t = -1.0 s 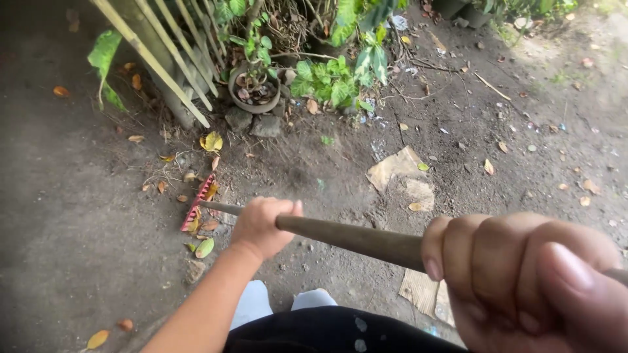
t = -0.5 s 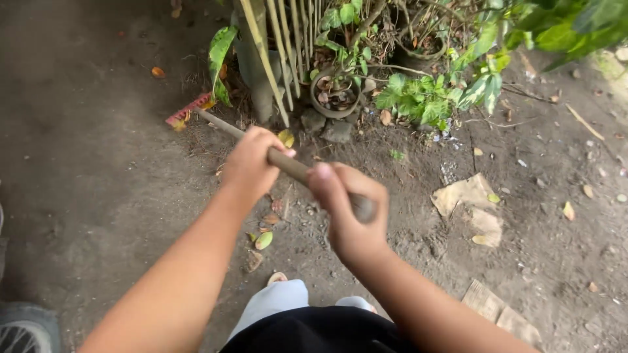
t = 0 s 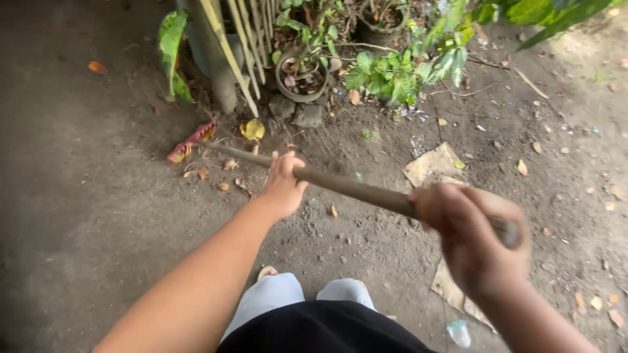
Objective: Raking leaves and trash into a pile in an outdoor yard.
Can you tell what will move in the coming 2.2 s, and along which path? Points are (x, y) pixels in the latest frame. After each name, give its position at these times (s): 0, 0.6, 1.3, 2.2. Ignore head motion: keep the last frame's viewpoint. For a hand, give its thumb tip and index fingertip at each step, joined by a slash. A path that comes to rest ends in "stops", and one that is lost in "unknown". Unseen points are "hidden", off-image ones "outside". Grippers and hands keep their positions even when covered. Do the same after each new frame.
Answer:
red rake with wooden handle: (324, 179) (334, 184) (392, 198) outside
left hand: (307, 179)/(301, 169) (285, 164)/(287, 166) (438, 212)/(428, 214) outside
right hand: (445, 192)/(442, 231) (577, 220)/(540, 253) (448, 223)/(457, 237) outside

